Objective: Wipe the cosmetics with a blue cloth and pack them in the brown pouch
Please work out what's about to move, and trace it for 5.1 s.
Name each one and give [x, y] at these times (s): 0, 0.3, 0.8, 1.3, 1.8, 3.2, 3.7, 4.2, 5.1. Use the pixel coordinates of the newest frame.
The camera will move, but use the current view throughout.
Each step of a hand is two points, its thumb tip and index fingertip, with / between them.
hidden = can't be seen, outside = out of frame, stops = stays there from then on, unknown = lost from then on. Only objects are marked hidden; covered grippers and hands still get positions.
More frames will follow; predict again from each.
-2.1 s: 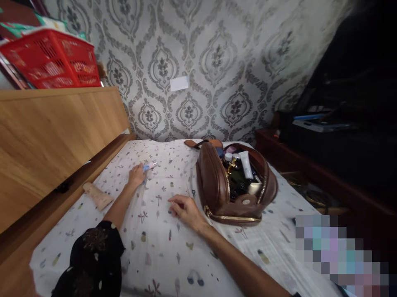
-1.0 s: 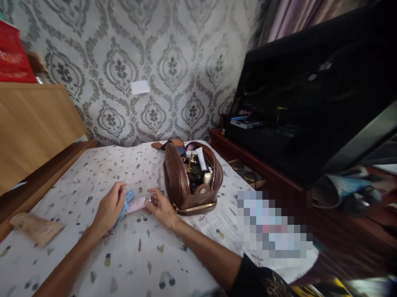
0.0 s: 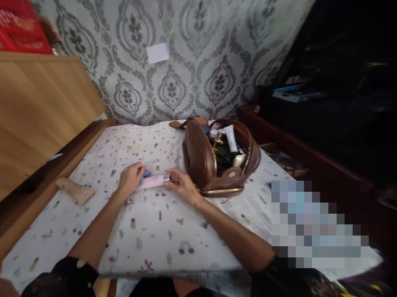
blue cloth: [146, 174] [161, 179] [149, 178] [143, 176] [140, 175] [149, 177] [159, 185] [152, 181] [155, 179]
pink tube with silver cap: [153, 181] [161, 178] [156, 180] [154, 179] [152, 179] [155, 185] [162, 181] [158, 181] [162, 178]
left hand: [144, 166]/[141, 173] [157, 172]/[159, 176] [149, 168]/[146, 176] [142, 165]/[140, 174] [139, 162]/[137, 173] [148, 170]/[148, 174] [158, 177]/[158, 180] [153, 171]/[148, 180] [160, 184]/[159, 175]
right hand: [162, 184]/[164, 174] [161, 181]/[164, 177] [163, 178]/[168, 181] [162, 179]/[168, 180] [162, 183]/[163, 174] [160, 177]/[168, 184] [158, 181]/[164, 178] [161, 183]/[161, 177] [164, 177]/[166, 175]

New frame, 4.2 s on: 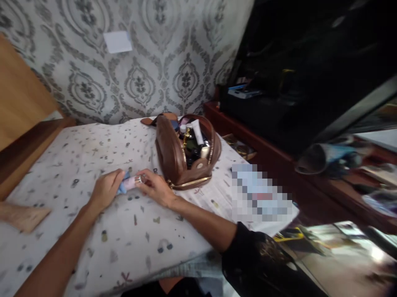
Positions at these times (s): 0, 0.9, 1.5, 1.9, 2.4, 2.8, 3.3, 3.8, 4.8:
blue cloth: [123, 184] [128, 181] [120, 180] [130, 180] [127, 183] [128, 184] [128, 184] [122, 190] [112, 211]
left hand: [124, 173]/[118, 184] [133, 185]/[131, 176] [127, 178]/[123, 180] [130, 183]/[129, 177] [127, 184]/[127, 180] [128, 184]/[128, 181] [130, 185]/[133, 178] [123, 193]/[128, 183] [118, 207]/[118, 205]
right hand: [134, 184]/[134, 178] [135, 177]/[139, 175] [135, 178]/[138, 173] [133, 179]/[141, 180] [133, 184]/[138, 179] [133, 180]/[142, 184] [134, 182]/[139, 180] [129, 189]/[132, 179] [127, 186]/[132, 178]

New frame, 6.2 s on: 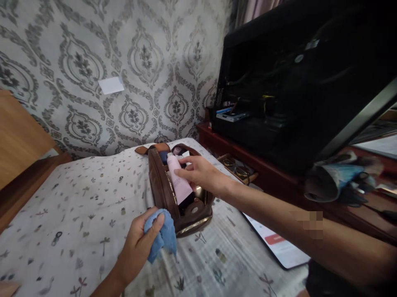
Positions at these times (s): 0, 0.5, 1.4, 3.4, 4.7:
blue cloth: [161, 233] [168, 242] [150, 246] [84, 256] [114, 237]
pink tube with silver cap: [179, 179] [173, 172] [171, 177] stops
beige cosmetic tube: [7, 289] hidden hidden [110, 243] [122, 225]
left hand: [164, 213]/[160, 228] [171, 224]/[163, 241] [157, 225]/[155, 230] [87, 263]/[98, 248] [117, 231]/[114, 232]
right hand: [175, 172]/[174, 167] [172, 178]/[171, 170] [151, 221]/[150, 228] [119, 254]/[117, 221] [123, 247]/[131, 237]

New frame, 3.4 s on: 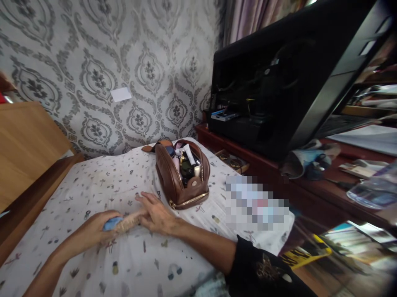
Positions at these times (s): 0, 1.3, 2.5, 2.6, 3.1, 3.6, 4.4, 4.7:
blue cloth: [112, 224] [133, 211] [124, 212] [133, 211] [129, 213] [125, 209] [142, 209] [129, 211]
beige cosmetic tube: [127, 222] [146, 214] [131, 218] [136, 216] [133, 217] [134, 216] [122, 215] [133, 213]
left hand: [115, 227]/[121, 219] [136, 205]/[133, 208] [125, 201]/[124, 204] [134, 205]/[134, 203] [131, 201]/[129, 205] [127, 201]/[127, 206] [143, 204]/[142, 203] [130, 199]/[129, 204]
right hand: [140, 220]/[135, 198] [141, 218]/[147, 211] [144, 214]/[140, 206] [142, 213]/[140, 203] [141, 212]/[143, 205] [142, 218]/[141, 207] [144, 212]/[144, 209] [141, 212]/[143, 207]

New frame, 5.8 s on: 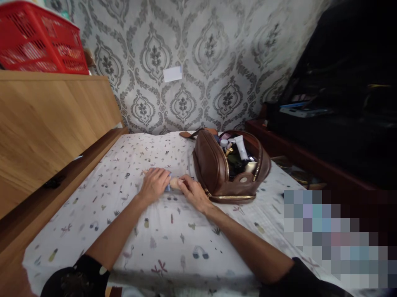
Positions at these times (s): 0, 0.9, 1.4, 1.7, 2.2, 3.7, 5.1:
blue cloth: [168, 184] [150, 175] [166, 187] [158, 182] [153, 181] [155, 181] [167, 193]
left hand: [170, 176]/[170, 177] [149, 166]/[151, 169] [168, 176]/[169, 178] [165, 188]/[164, 175] [159, 183]/[160, 177] [159, 182]/[160, 177] [171, 181]/[169, 172]
right hand: [178, 181]/[178, 185] [175, 185]/[177, 187] [178, 180]/[178, 184] [180, 177]/[181, 184] [179, 187]/[176, 176] [179, 182]/[177, 176] [171, 199]/[176, 192]

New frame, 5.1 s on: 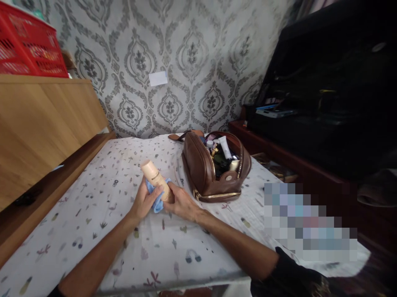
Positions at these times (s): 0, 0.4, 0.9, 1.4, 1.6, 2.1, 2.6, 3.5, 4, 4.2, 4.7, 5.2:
blue cloth: [157, 198] [143, 192] [146, 196] [154, 197] [161, 184] [188, 174] [172, 187] [188, 197] [192, 203] [199, 211] [247, 252] [222, 215]
beige cosmetic tube: [157, 180] [156, 189] [153, 188] [159, 176] [162, 166] [184, 155] [179, 157] [241, 213] [232, 224] [221, 229] [240, 191] [224, 153]
left hand: [160, 185]/[158, 176] [141, 171]/[143, 176] [142, 173]/[145, 173] [163, 176]/[154, 181] [173, 167]/[159, 170] [205, 163]/[188, 157] [191, 177]/[176, 167] [200, 206]/[195, 184] [190, 171]/[189, 171] [189, 173]/[197, 175] [253, 201]/[248, 201] [238, 195]/[229, 201]
right hand: [161, 203]/[166, 196] [163, 205]/[165, 196] [156, 214]/[160, 204] [157, 205]/[160, 198] [158, 197]/[161, 189] [170, 180]/[171, 174] [173, 201]/[173, 178] [290, 234]/[273, 212] [263, 261]/[249, 242] [237, 267]/[227, 258] [249, 225]/[242, 223] [232, 166]/[234, 162]

